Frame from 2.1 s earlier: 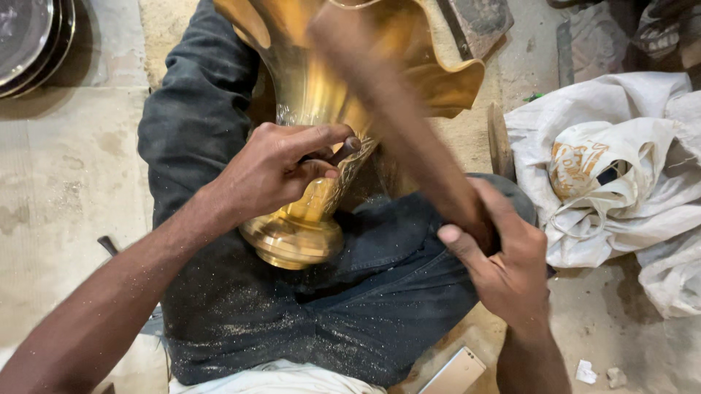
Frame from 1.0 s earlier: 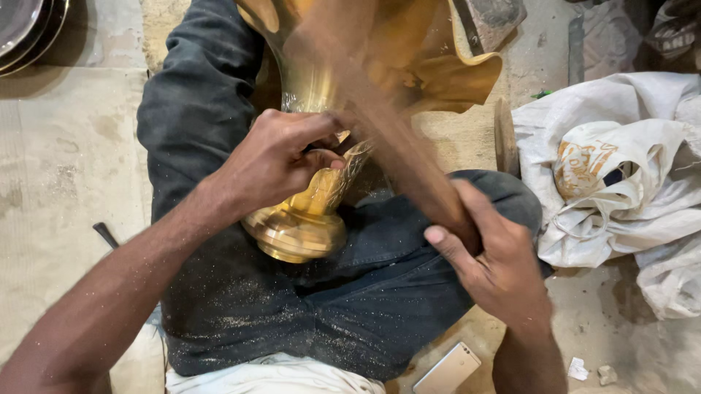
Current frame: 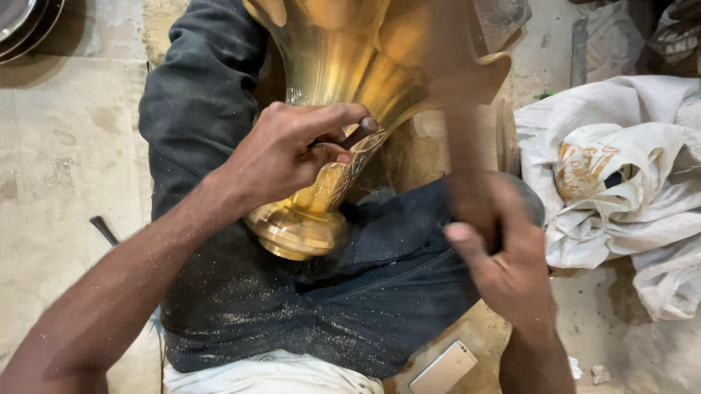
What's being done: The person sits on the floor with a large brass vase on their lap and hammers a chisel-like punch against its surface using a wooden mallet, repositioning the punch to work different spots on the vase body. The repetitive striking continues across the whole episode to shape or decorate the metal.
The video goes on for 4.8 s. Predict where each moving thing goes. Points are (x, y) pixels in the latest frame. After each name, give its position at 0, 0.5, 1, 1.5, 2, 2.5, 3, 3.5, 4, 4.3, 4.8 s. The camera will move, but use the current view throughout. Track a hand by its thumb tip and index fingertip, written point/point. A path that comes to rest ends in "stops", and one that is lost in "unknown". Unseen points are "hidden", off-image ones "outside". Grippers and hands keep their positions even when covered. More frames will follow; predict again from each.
wooden mallet stick: (462, 120) (493, 115) (453, 118) (425, 102) (407, 129) (570, 66) (453, 58) (455, 61) (434, 74) (397, 86) (411, 78)
dark metal punch: (357, 136) (357, 136) (334, 129) (339, 141) (282, 96) (311, 92) (353, 114) stops
left hand: (335, 146)/(364, 121) (347, 151)/(364, 122) (337, 150)/(348, 113) (332, 153)/(346, 115) (301, 115)/(288, 88) (329, 128)/(325, 83) (351, 135)/(363, 96) (333, 128)/(358, 86) (336, 129)/(355, 96) (341, 129)/(356, 97) (341, 135)/(356, 99)
right hand: (456, 227)/(482, 180) (476, 218)/(509, 168) (468, 226)/(505, 176) (471, 209)/(507, 154) (461, 240)/(495, 192) (470, 159)/(507, 145) (452, 131)/(494, 101) (458, 126)/(485, 88) (479, 153)/(474, 97) (496, 134)/(485, 115) (466, 149)/(467, 116)

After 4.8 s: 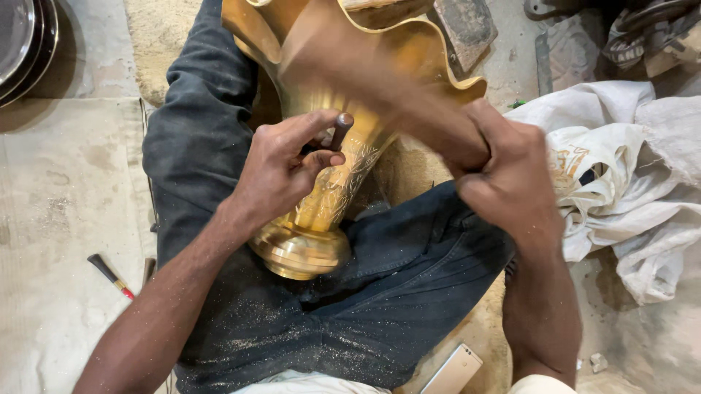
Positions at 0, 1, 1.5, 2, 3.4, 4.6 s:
wooden mallet stick: (396, 98) (393, 104) (379, 115) (399, 125) (400, 80) (389, 99)
right hand: (453, 160)/(451, 130) (451, 172)/(453, 139) (457, 168)/(449, 135) (469, 181)/(459, 135) (445, 145)/(450, 113) (464, 153)/(456, 101)

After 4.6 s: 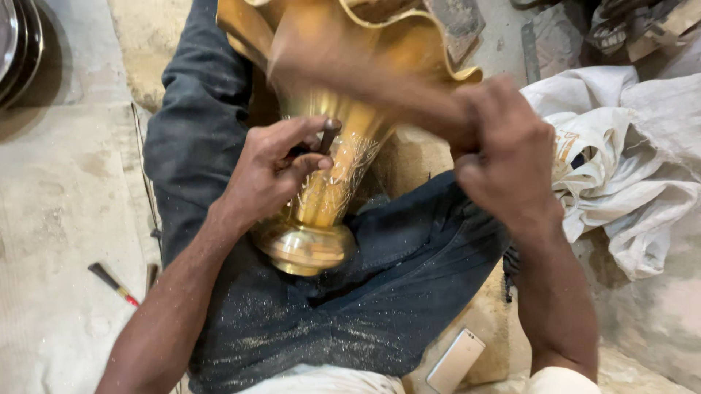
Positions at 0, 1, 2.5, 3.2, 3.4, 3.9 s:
wooden mallet stick: (383, 93) (377, 114) (467, 107) (456, 70) (411, 72) (394, 83)
right hand: (459, 143)/(450, 93) (461, 155)/(454, 127) (431, 152)/(453, 135) (437, 137)/(464, 92) (445, 140)/(459, 110) (453, 159)/(440, 123)

